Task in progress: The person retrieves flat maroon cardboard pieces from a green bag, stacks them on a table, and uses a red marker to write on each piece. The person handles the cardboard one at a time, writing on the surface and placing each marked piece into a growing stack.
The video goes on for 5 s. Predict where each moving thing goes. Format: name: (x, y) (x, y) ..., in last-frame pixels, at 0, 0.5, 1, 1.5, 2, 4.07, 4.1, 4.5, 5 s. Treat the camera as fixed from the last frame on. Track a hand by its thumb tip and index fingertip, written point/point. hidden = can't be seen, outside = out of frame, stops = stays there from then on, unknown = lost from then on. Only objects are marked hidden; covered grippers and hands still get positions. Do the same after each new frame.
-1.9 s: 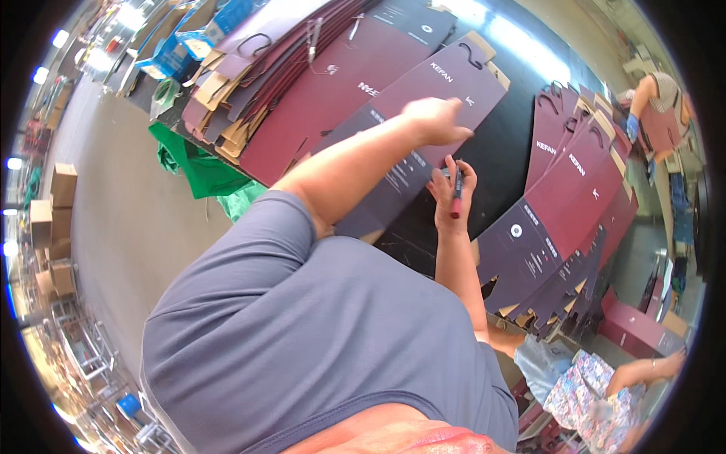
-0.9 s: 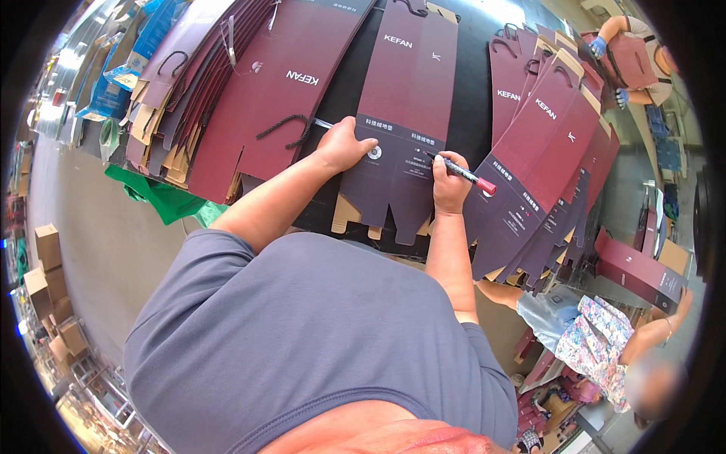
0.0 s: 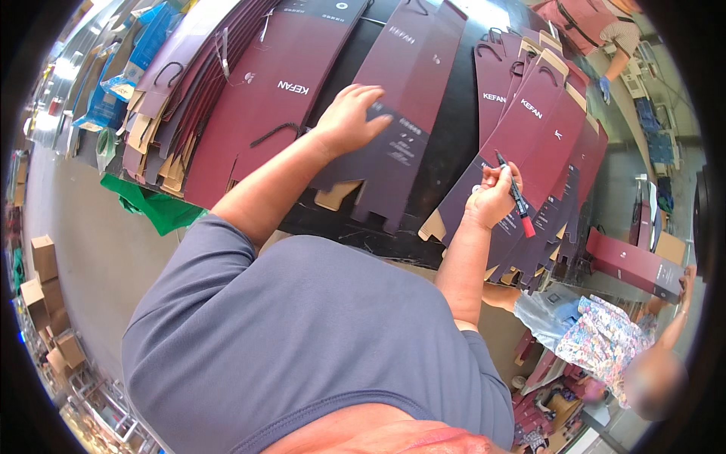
marker with red cap: (516, 195) (450, 165) (447, 165) (476, 182) (457, 208) (493, 205) (486, 201) (460, 201) (467, 161)
flat maroon cardboard box: (397, 102) (395, 105) (393, 107) (429, 117) (543, 115) stops
flat maroon cardboard box: (272, 84) (272, 84) (272, 84) (272, 84) (268, 82) (388, 83) (392, 82) (404, 103) (406, 105)
left hand: (387, 121)/(381, 94) (369, 154)/(357, 122) (368, 153)/(353, 118) (417, 159)/(404, 136) (323, 84)/(300, 55) (352, 65)/(327, 61) (363, 77)/(336, 69) (383, 131)/(362, 120) (382, 134)/(360, 121)
right hand: (508, 168)/(508, 162) (422, 149)/(425, 147) (426, 144)/(432, 142) (465, 167)/(490, 157) (456, 183)/(473, 168) (494, 185)/(506, 177) (483, 182)/(495, 174) (453, 175)/(465, 161) (442, 146)/(444, 142)

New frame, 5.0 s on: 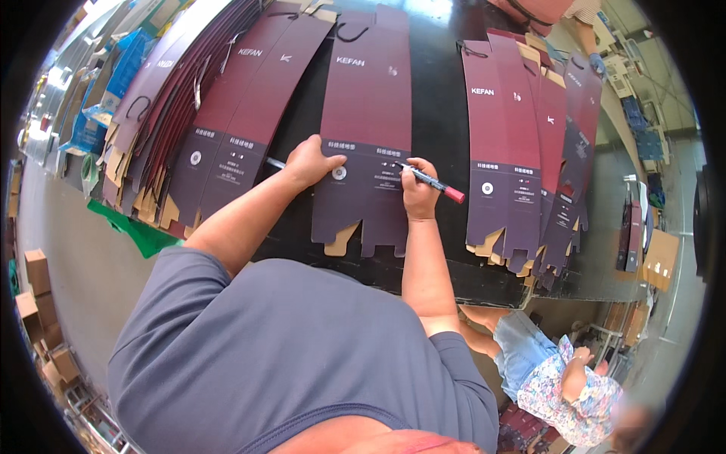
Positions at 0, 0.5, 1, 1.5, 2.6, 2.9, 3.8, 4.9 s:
marker with red cap: (432, 182) (431, 180) (490, 218) (431, 198) (456, 221) (400, 189) (418, 209) (436, 208)
flat maroon cardboard box: (366, 127) (366, 129) (368, 132) (374, 142) (458, 140) stops
flat maroon cardboard box: (242, 111) (242, 111) (242, 111) (242, 111) (242, 111) (237, 114) (373, 141) (375, 148)
left hand: (343, 158)/(322, 145) (342, 159)/(322, 149) (356, 121)/(349, 91) (354, 176)/(333, 141) (366, 129)/(358, 103) (257, 100)/(242, 82) (343, 172)/(315, 141) (341, 171)/(326, 150)
right hand: (406, 167)/(408, 162) (403, 168)/(405, 166) (481, 190)/(479, 185) (402, 185)/(405, 183) (441, 196)/(449, 186) (389, 169)/(392, 156) (414, 187)/(426, 178) (415, 187)/(417, 184)

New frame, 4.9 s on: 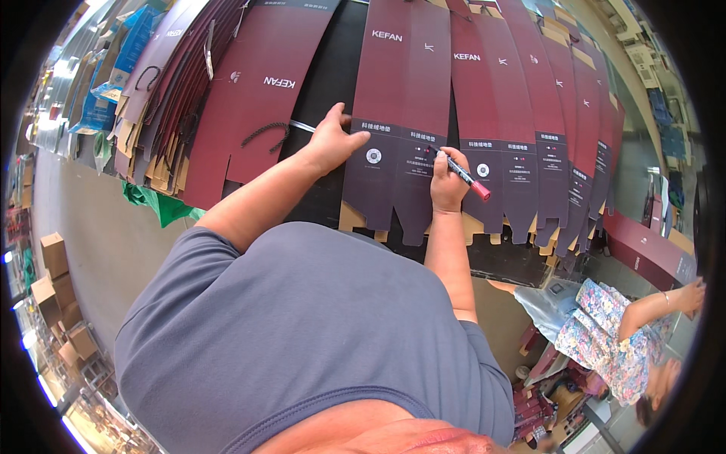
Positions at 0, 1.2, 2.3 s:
marker with red cap: (463, 175) (496, 172) (459, 138)
flat maroon cardboard box: (400, 108) (388, 81) (371, 89)
left hand: (364, 132)/(349, 111) (394, 126)/(374, 81) (362, 136)/(330, 94)
right hand: (442, 152)/(444, 149) (503, 148)/(498, 137) (437, 116)/(444, 112)

